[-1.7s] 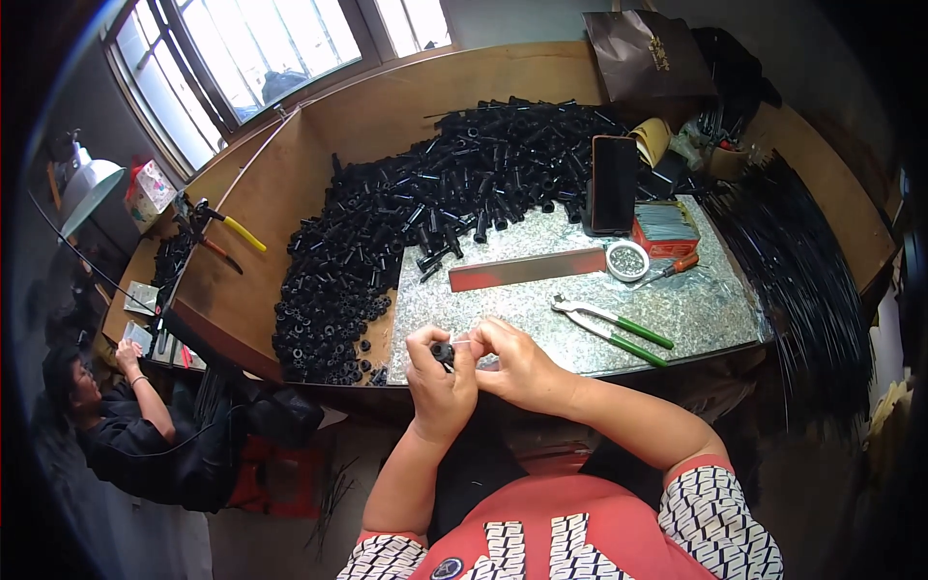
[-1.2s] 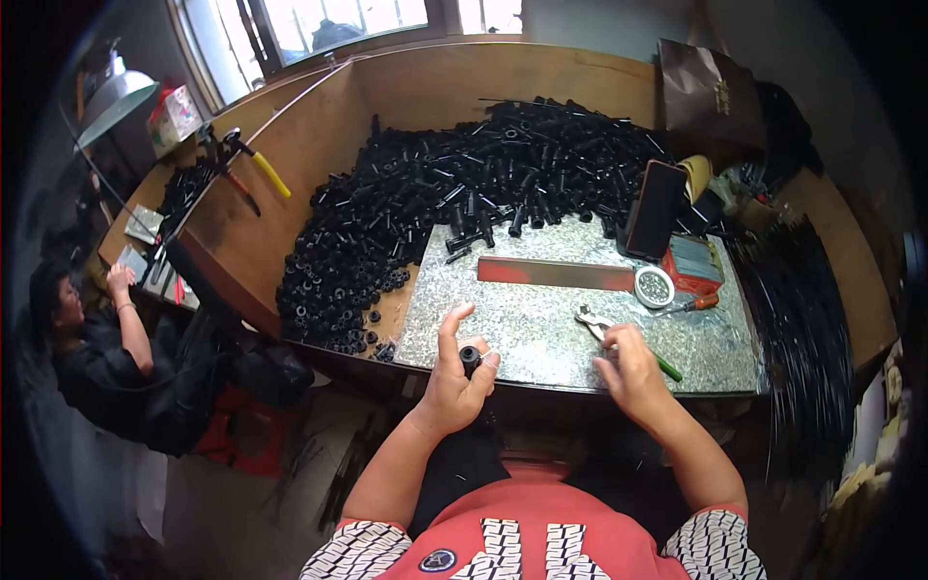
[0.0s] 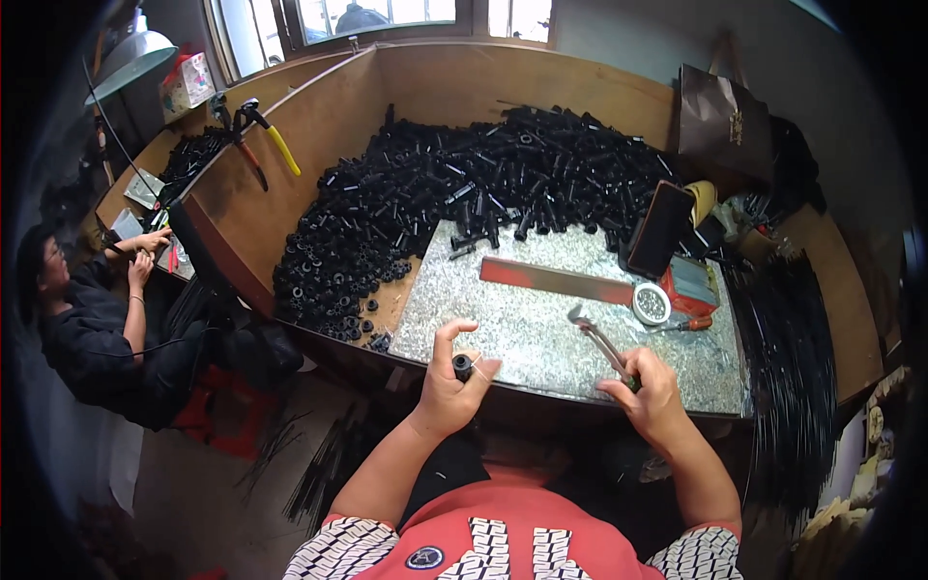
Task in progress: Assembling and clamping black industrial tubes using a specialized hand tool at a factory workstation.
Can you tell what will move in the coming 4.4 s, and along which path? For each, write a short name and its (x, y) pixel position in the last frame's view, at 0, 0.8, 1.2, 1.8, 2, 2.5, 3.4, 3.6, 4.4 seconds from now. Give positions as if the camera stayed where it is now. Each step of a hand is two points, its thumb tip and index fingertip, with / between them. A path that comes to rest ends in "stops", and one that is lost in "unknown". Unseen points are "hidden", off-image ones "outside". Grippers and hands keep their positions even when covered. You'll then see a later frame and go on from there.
black plastic tube assembly: (463, 365) (491, 382) (492, 400) (482, 414) (497, 406) (492, 411) (481, 411) stops
green-handled pincers: (606, 349) (576, 382) (549, 419) (545, 458) (553, 435) (545, 434) (641, 287) (628, 282) (642, 273)
left hand: (497, 365)/(475, 325) (544, 398)/(512, 364) (529, 440)/(516, 386) (511, 455)/(506, 413) (535, 450)/(522, 408) (532, 454)/(521, 407) (532, 437)/(499, 376) (529, 438)/(494, 374) (525, 436)/(492, 369)
right hand: (610, 381)/(632, 374) (595, 382)/(611, 381) (573, 449)/(583, 429) (569, 480)/(567, 485) (582, 470)/(577, 432) (565, 458)/(556, 436) (659, 311)/(665, 310) (653, 303)/(661, 300) (662, 299)/(667, 294)

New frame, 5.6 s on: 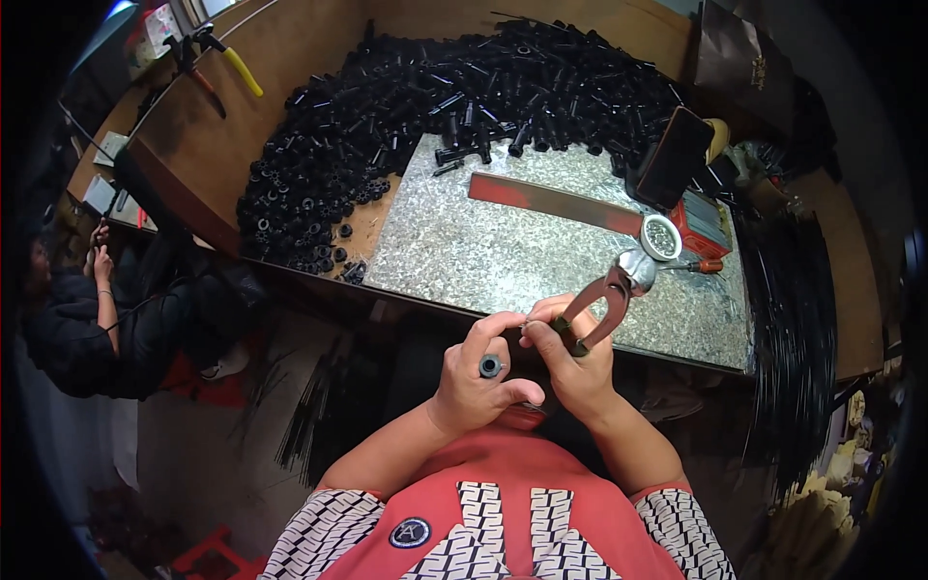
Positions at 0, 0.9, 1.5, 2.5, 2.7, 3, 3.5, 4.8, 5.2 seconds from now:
black plastic tube assembly: (490, 367) (475, 364) (468, 365) (470, 363) (471, 364) (469, 362) (414, 339) (454, 347) (459, 353)
green-handled pincers: (599, 306) (552, 328) (561, 333) (570, 343) (570, 344) (544, 337) (528, 357) (525, 367) (530, 381)
left hand: (546, 397)/(514, 314) (516, 400)/(487, 308) (511, 403)/(481, 307) (520, 400)/(477, 308) (523, 400)/(478, 306) (521, 403)/(479, 305) (473, 373)/(434, 284) (513, 392)/(480, 301) (520, 392)/(492, 310)
right hand: (533, 329)/(532, 325) (496, 368)/(499, 361) (493, 373)/(491, 365) (492, 371)/(492, 364) (492, 371)/(491, 364) (486, 371)/(493, 359) (549, 387)/(536, 331) (573, 393)/(549, 337) (591, 397)/(561, 353)

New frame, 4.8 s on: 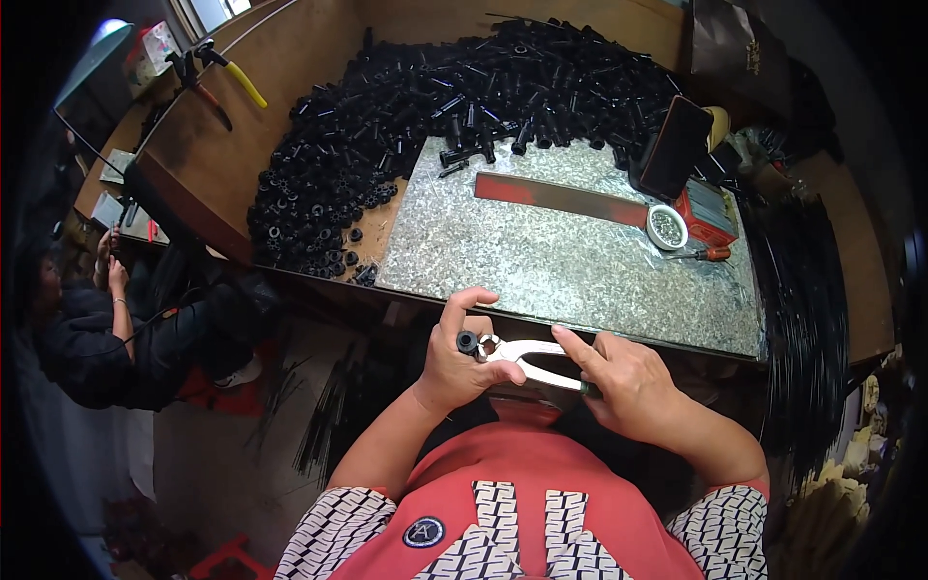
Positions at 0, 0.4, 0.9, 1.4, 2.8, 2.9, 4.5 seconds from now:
black plastic tube assembly: (467, 342) (472, 348) (407, 321) hidden hidden hidden hidden
green-handled pincers: (539, 362) (551, 374) (574, 339) (647, 294) stops
left hand: (526, 385)/(491, 296) (534, 385)/(503, 305) (442, 321)/(407, 256) (51, 369)/(79, 286) (454, 337)/(441, 306) (457, 340)/(445, 307) (595, 206)/(478, 67)
right hand: (587, 384)/(561, 329) (605, 388)/(573, 344) (591, 381)/(588, 318) (694, 313)/(717, 286) (779, 320)/(787, 320) (781, 320)/(790, 319) (726, 213)/(711, 214)

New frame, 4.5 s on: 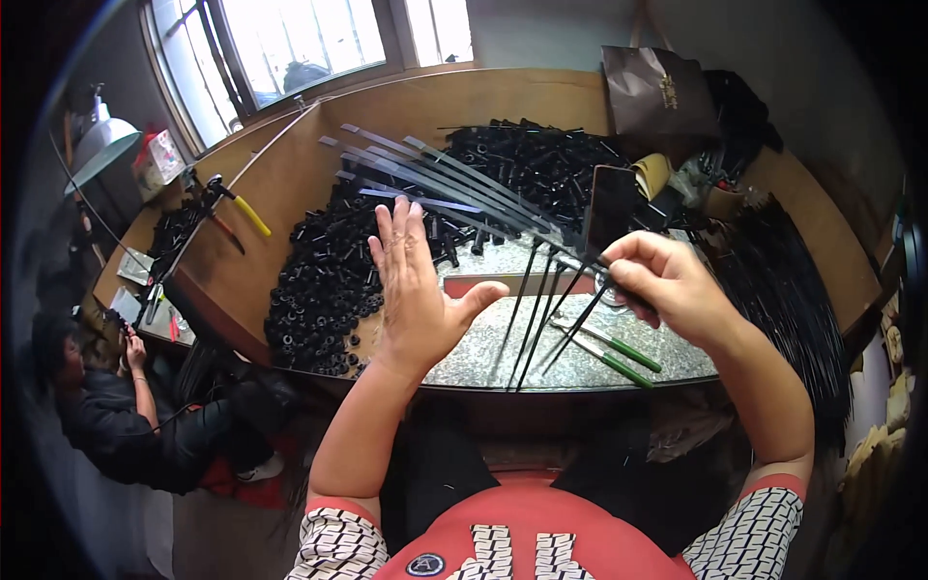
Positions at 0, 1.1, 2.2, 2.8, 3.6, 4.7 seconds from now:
bundle of thin black ribs: (515, 232) (466, 292) (485, 270) (477, 255) (506, 349) (514, 348)
left hand: (508, 292)/(410, 208) (473, 279)/(475, 269) (540, 295)/(541, 267) (502, 249)/(510, 235) (522, 429)/(538, 373) (534, 412)/(531, 345)
right hand: (614, 264)/(607, 268) (590, 393)/(578, 360) (616, 302)/(611, 286) (537, 399)/(522, 396) (519, 424)/(516, 415) (586, 415)/(572, 401)

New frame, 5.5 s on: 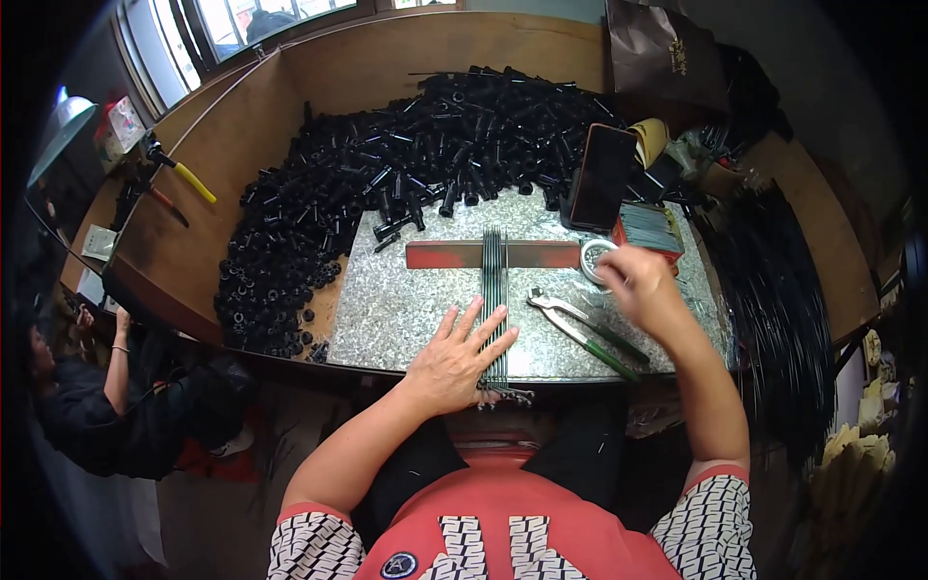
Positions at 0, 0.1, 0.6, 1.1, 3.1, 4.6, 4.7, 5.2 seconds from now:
right hand: (603, 273)/(606, 264) (646, 232)/(649, 229) (668, 237)/(668, 237) (561, 241)/(539, 225) (535, 238)/(532, 236) (528, 240)/(529, 238) (526, 240)/(528, 239) (585, 214)/(573, 203)

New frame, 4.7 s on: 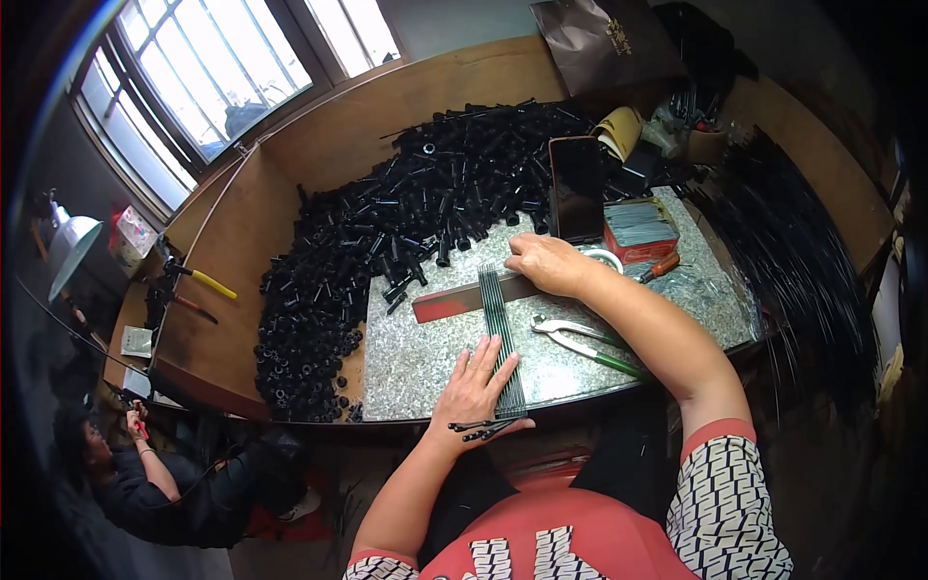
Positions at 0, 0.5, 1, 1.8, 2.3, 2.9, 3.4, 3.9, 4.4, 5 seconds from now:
right hand: (520, 270)/(522, 268) (568, 229)/(553, 223) (670, 222)/(667, 222) (540, 262)/(530, 259) (536, 265)/(530, 263) (528, 266)/(516, 263) (522, 264)/(504, 258) (522, 265)/(502, 259) (518, 266)/(498, 259) (650, 214)/(645, 209)

